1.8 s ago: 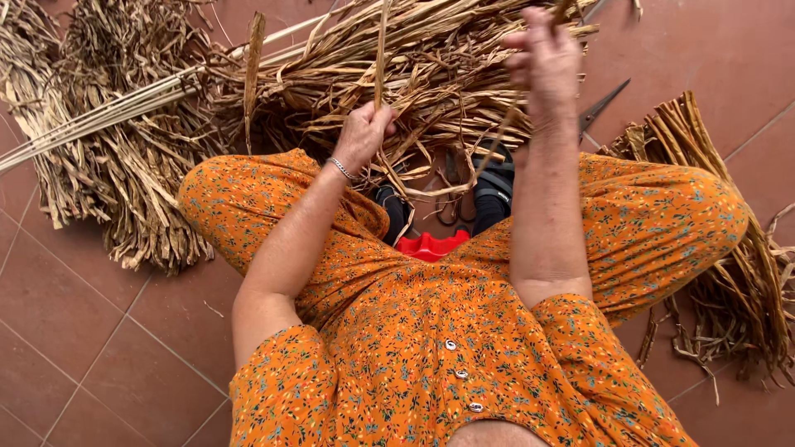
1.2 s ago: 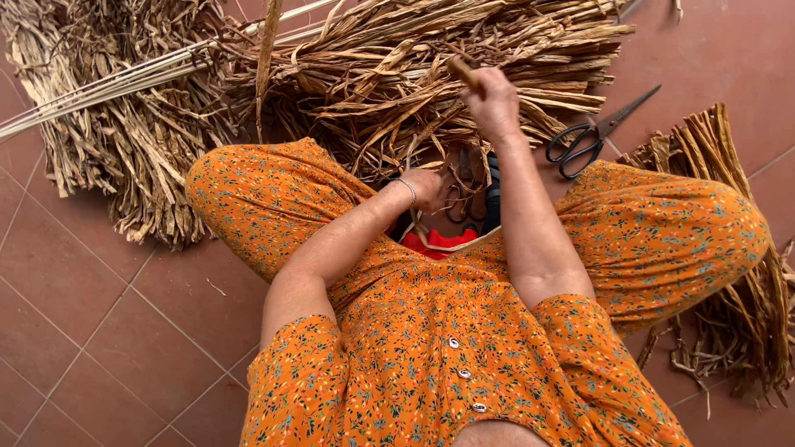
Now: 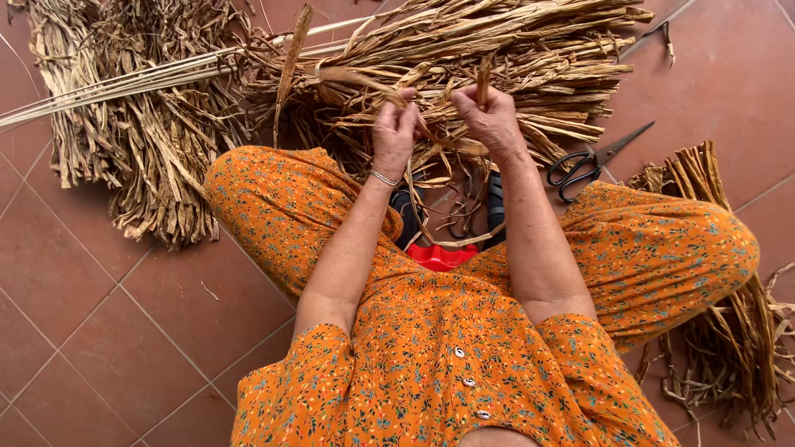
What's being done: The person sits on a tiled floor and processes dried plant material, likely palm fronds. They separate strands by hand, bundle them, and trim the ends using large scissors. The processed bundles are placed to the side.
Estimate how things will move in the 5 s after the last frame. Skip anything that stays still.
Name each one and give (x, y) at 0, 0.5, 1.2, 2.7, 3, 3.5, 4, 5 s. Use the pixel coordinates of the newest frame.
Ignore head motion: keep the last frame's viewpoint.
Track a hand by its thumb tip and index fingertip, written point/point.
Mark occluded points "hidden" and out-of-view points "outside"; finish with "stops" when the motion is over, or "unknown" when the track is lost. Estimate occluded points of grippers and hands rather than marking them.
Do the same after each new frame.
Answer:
handful of dried brown stalks: (482, 93) (477, 104) (536, 130) (514, 116) (474, 116) (475, 112) (526, 140) (522, 141)
left hand: (413, 106)/(416, 95) (457, 167)/(461, 152) (433, 128)/(432, 108) (420, 115)/(422, 115) (437, 98)/(439, 85) (449, 117)/(451, 113) (425, 117)/(429, 119) (433, 123)/(429, 126)
right hand: (453, 96)/(454, 100) (461, 97)/(458, 97) (518, 110)/(522, 115) (522, 69)/(510, 68) (456, 92)/(456, 88) (471, 84)/(474, 80) (533, 97)/(524, 106) (503, 119)/(503, 122)

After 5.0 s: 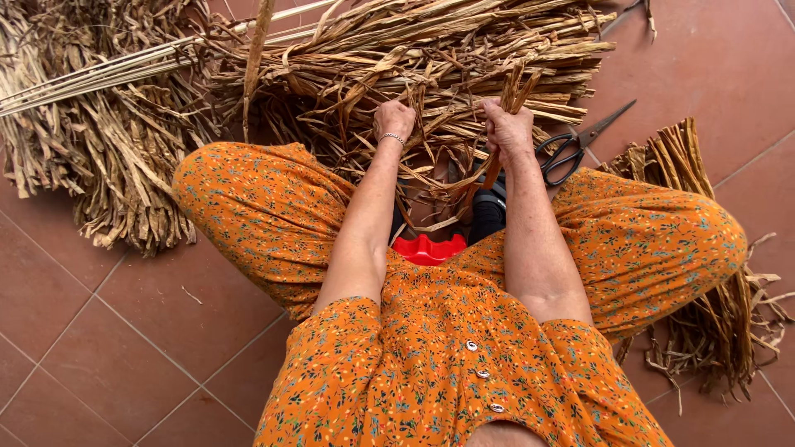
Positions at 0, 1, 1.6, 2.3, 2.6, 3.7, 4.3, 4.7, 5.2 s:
handful of dried brown stalks: (504, 124) (490, 122) (481, 100) (583, 138) (588, 124) (499, 81) (476, 85) (474, 82) (605, 121)
left hand: (413, 109)/(410, 111) (410, 131)/(393, 118) (471, 104)/(463, 100) (434, 132)/(436, 132) (445, 132)/(449, 118) (425, 101)/(427, 95) (438, 78)/(439, 67) (455, 50)/(454, 42) (396, 130)/(387, 129)
right hand: (485, 102)/(485, 104) (482, 81)/(478, 86) (470, 81)/(467, 79) (694, 61)/(654, 88) (688, 46)/(654, 64) (493, 50)/(492, 38) (463, 64)/(461, 56) (468, 61)/(464, 58) (751, 69)/(726, 69)

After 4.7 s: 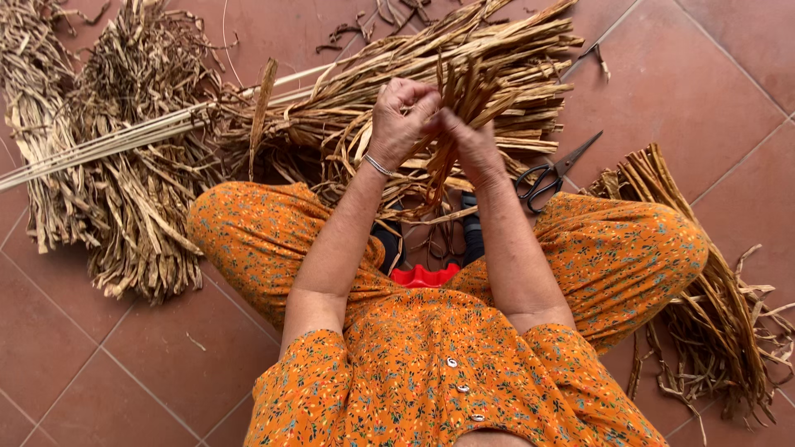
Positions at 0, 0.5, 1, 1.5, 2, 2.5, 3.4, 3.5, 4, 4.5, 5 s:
handful of dried brown stalks: (455, 124) (569, 147) (628, 186) (621, 167) (627, 137) (497, 127) (503, 98) (502, 97) (489, 103) (465, 120) (474, 132)
left hand: (435, 98)/(433, 91) (389, 172)/(382, 172) (382, 180)/(371, 184) (375, 156)/(371, 138) (391, 144)/(375, 151) (399, 130)/(405, 111) (433, 151)/(431, 147) (439, 151)/(436, 147) (442, 151)/(456, 134) (438, 139)/(437, 106) (441, 148)/(439, 116)
right hand: (447, 107)/(444, 104) (683, 94)/(662, 96) (771, 151)/(736, 181) (715, 121)/(701, 114) (628, 93)/(638, 79) (490, 93)/(475, 98) (477, 94)/(475, 78) (472, 95)/(474, 81) (467, 109)/(468, 91) (443, 135)/(446, 120) (468, 111)/(463, 109)

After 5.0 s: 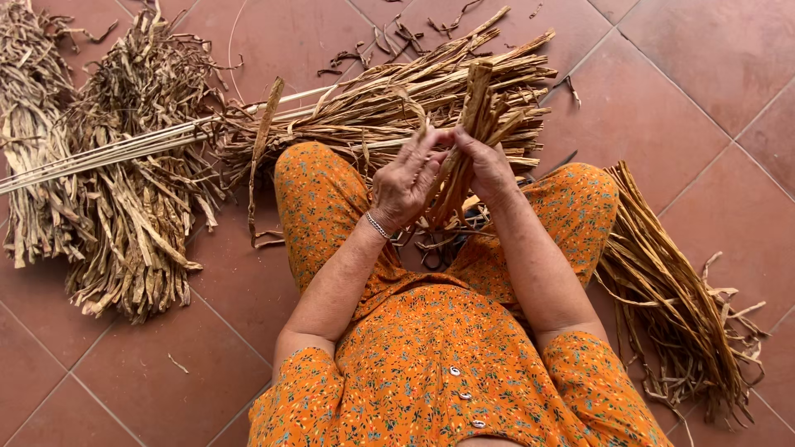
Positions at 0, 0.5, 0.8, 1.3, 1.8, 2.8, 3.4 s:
handful of dried brown stalks: (465, 147) (473, 143) (463, 150) (454, 168) (447, 166) (465, 176) (572, 210)
left hand: (435, 160)/(433, 131) (448, 188)/(445, 158) (431, 148)/(414, 95) (465, 131)/(475, 126) (458, 123)/(461, 87) (466, 110)/(479, 102) (454, 168)/(459, 154)
right hand: (459, 128)/(453, 127) (460, 132)/(455, 125) (439, 161)/(441, 155) (421, 180)/(431, 146) (423, 175)/(421, 167) (447, 158)/(445, 147) (650, 165)/(621, 180)

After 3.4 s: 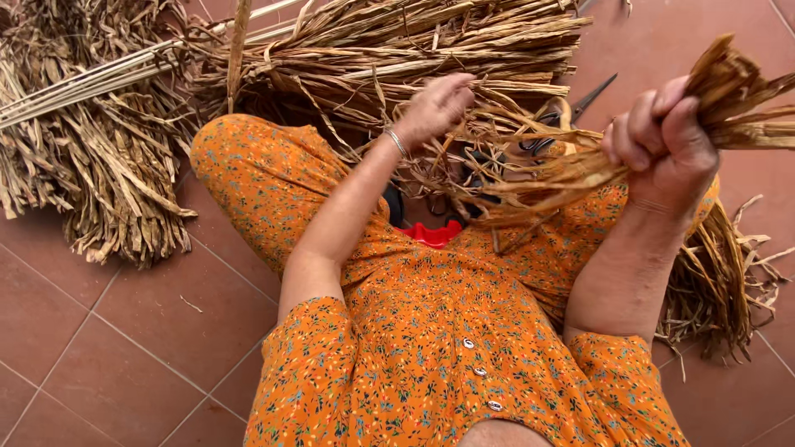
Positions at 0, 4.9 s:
left hand: (466, 99)/(473, 79) (435, 95)/(442, 99)

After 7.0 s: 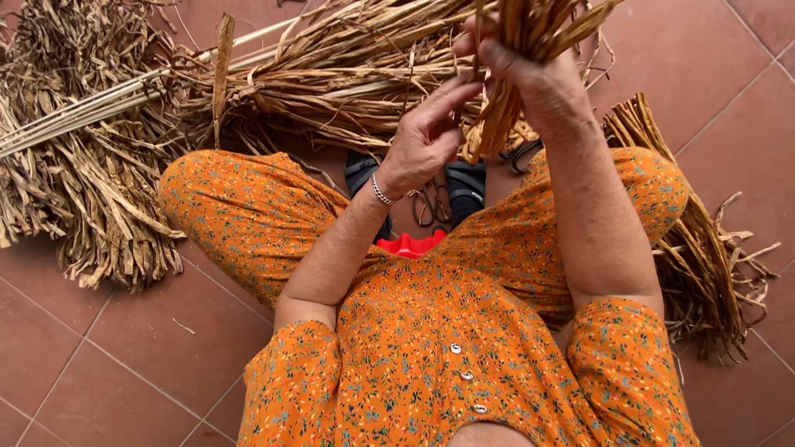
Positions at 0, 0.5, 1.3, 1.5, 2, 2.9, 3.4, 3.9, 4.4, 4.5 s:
handful of dried brown stalks: (519, 56) (625, 67) (636, 75) (628, 76) (525, 64) (542, 31) (443, 49) (430, 49) (409, 66) (412, 72)
left hand: (451, 136)/(476, 85) (413, 184)/(414, 182) (353, 130)/(351, 123) (292, 95)/(298, 101) (375, 80)/(378, 53) (430, 133)/(412, 68) (449, 93)/(447, 60) (451, 77)/(449, 62) (448, 61)/(446, 55) (446, 59)/(444, 53)
right hand: (489, 45)/(486, 21) outside/(746, 32) (747, 16)/(717, 49) outside/(682, 26) (516, 8)/(495, 15) outside (404, 71)/outside outside (390, 2)/outside (392, 5)/outside

